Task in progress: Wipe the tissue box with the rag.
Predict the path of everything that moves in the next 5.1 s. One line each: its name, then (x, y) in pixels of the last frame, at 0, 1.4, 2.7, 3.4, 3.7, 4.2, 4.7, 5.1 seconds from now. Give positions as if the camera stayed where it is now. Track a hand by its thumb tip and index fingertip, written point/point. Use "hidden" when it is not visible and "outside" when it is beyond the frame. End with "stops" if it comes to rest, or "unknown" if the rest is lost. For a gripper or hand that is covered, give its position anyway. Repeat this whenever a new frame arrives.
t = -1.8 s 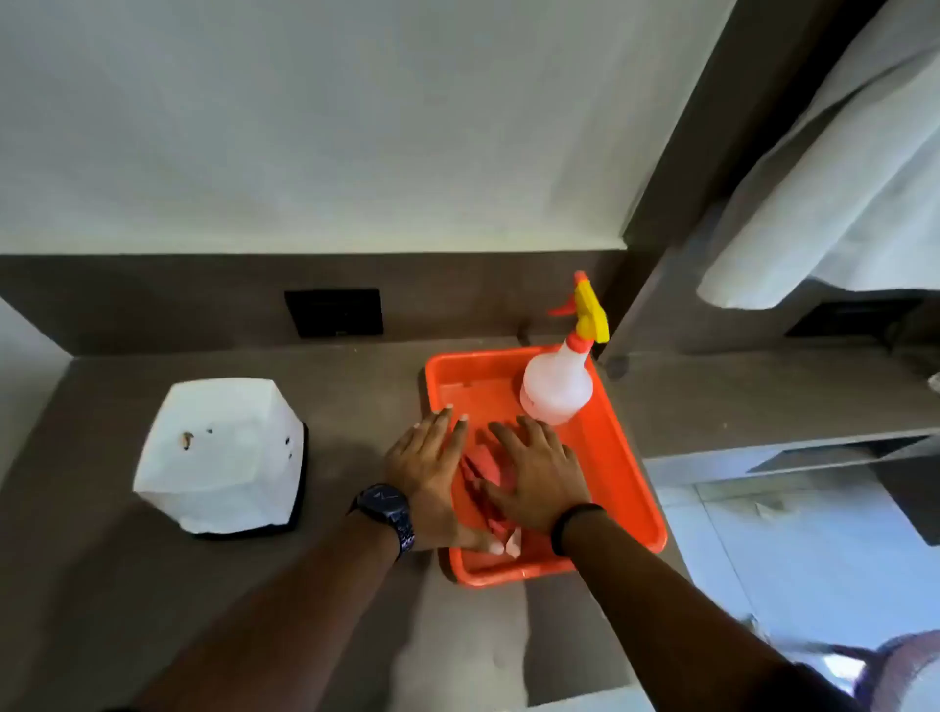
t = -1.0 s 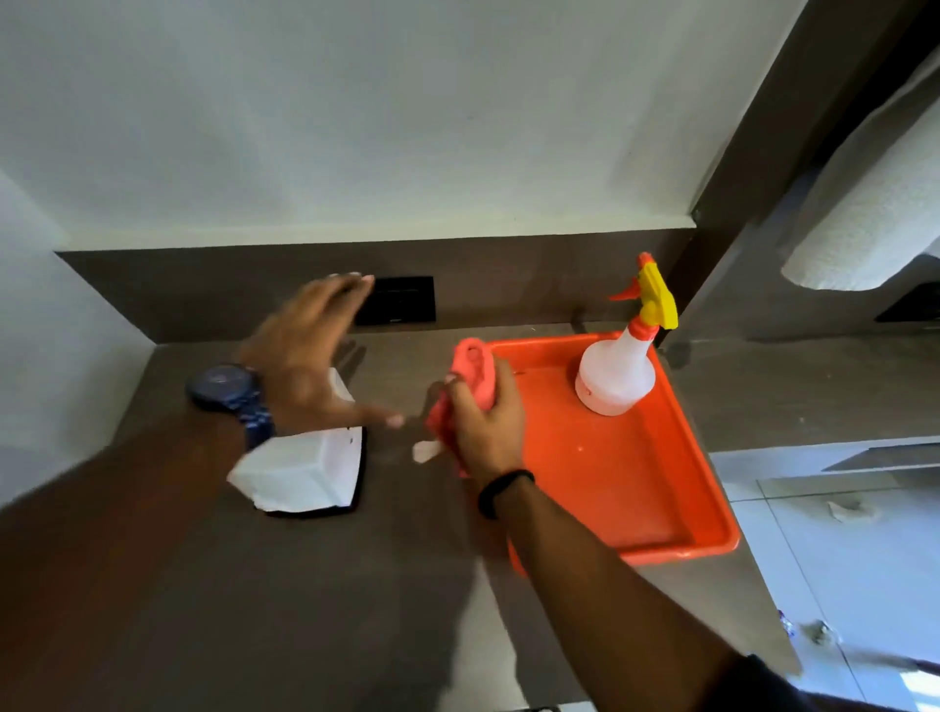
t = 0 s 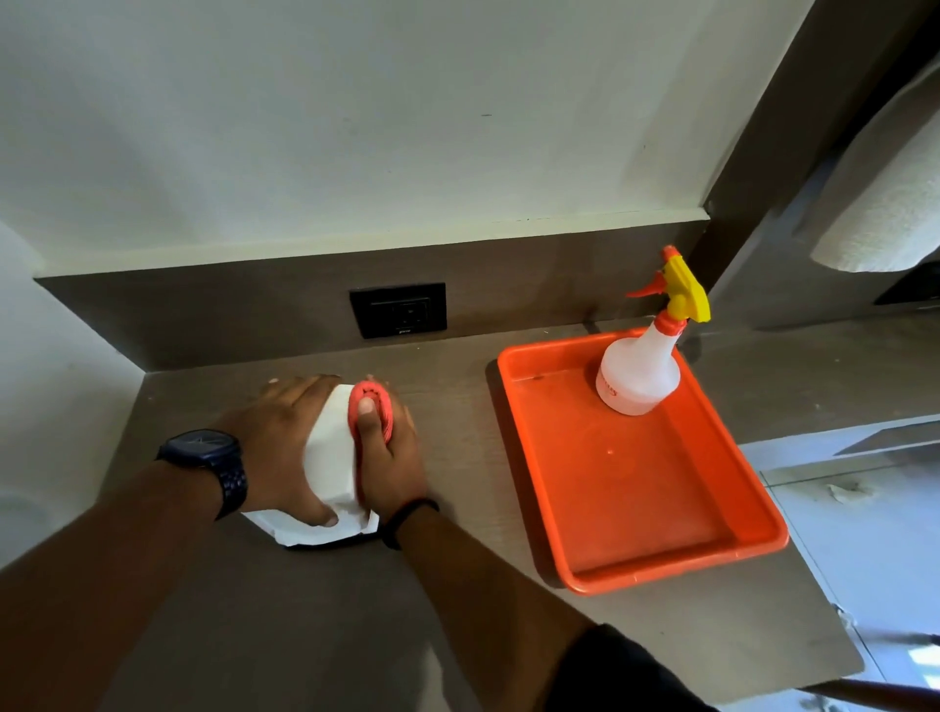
red-pink rag: (370, 415) (360, 448) (370, 434) (252, 425) (247, 439) (270, 429) (279, 413) (408, 413)
white tissue box with black base: (323, 470) (311, 468) (301, 474) (212, 510) (194, 509) (230, 503) (247, 507) (281, 471)
left hand: (335, 524)/(341, 385) (342, 522)/(341, 382) (339, 520)/(337, 374) (294, 516)/(226, 349) (298, 518)/(227, 349) (310, 513)/(238, 355) (313, 511)/(241, 366) (380, 473)/(235, 416)
right hand: (358, 396)/(357, 376) (356, 423)/(352, 408) (363, 403)/(357, 405) (241, 427)/(262, 389) (240, 456)/(260, 419) (258, 450)/(274, 410) (263, 437)/(272, 407) (414, 393)/(410, 382)

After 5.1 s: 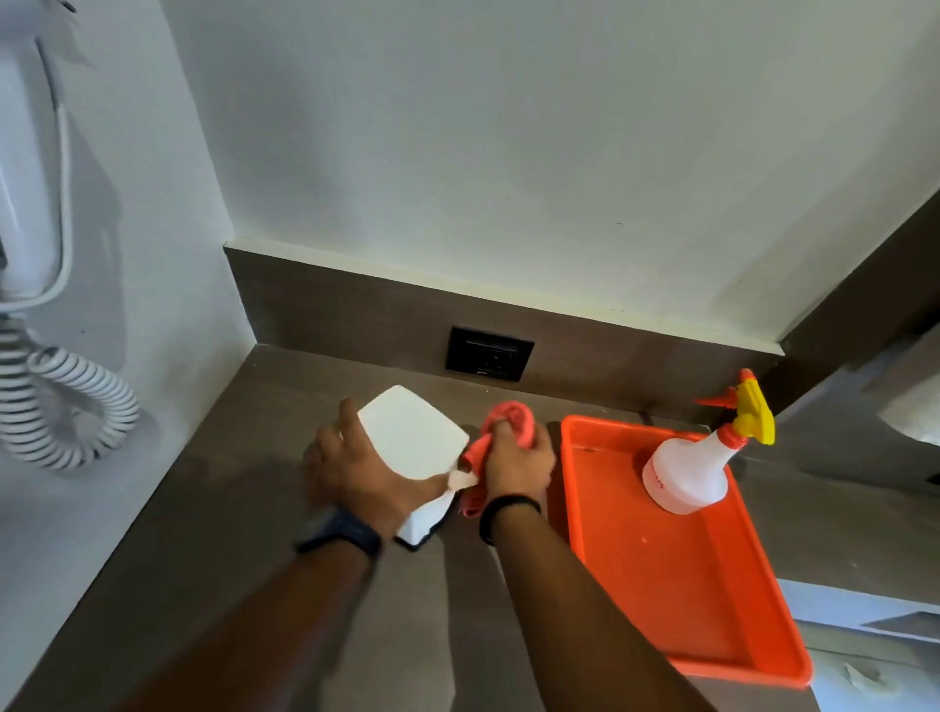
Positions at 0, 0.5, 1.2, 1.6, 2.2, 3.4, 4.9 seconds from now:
red-pink rag: (493, 443) (523, 469) (430, 467) (418, 465) (429, 447) (422, 469) (425, 447)
white tissue box with black base: (411, 455) (421, 476) (381, 473) (377, 467) (383, 469) (377, 470) (375, 471)
left hand: (453, 487)/(349, 401) (458, 486)/(431, 418) (377, 523)/(411, 391) (382, 527)/(402, 401) (378, 525)/(406, 401) (381, 525)/(396, 400) (381, 522)/(395, 399)
right hand: (494, 428)/(494, 418) (530, 442)/(537, 429) (436, 438)/(437, 434) (426, 442)/(438, 407) (447, 419)/(435, 411) (433, 440)/(424, 437) (433, 412)/(429, 412)

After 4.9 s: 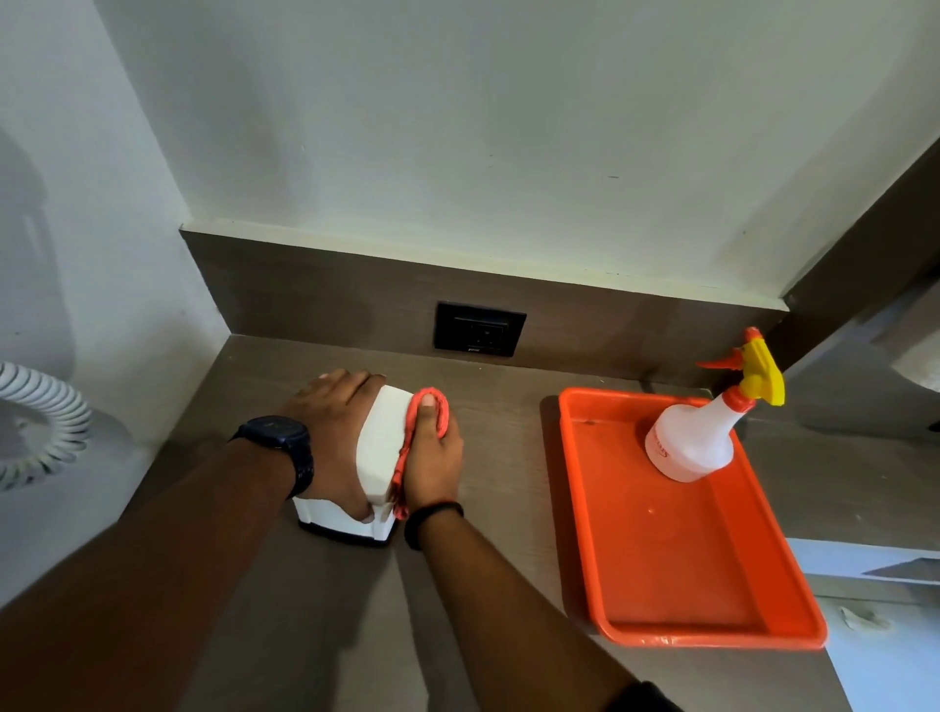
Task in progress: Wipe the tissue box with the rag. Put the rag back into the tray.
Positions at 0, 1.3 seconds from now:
red-pink rag: (417, 433) (612, 527)
left hand: (375, 517)/(381, 385) (618, 572)/(587, 460)
right hand: (423, 396)/(419, 396) (594, 515)/(610, 479)

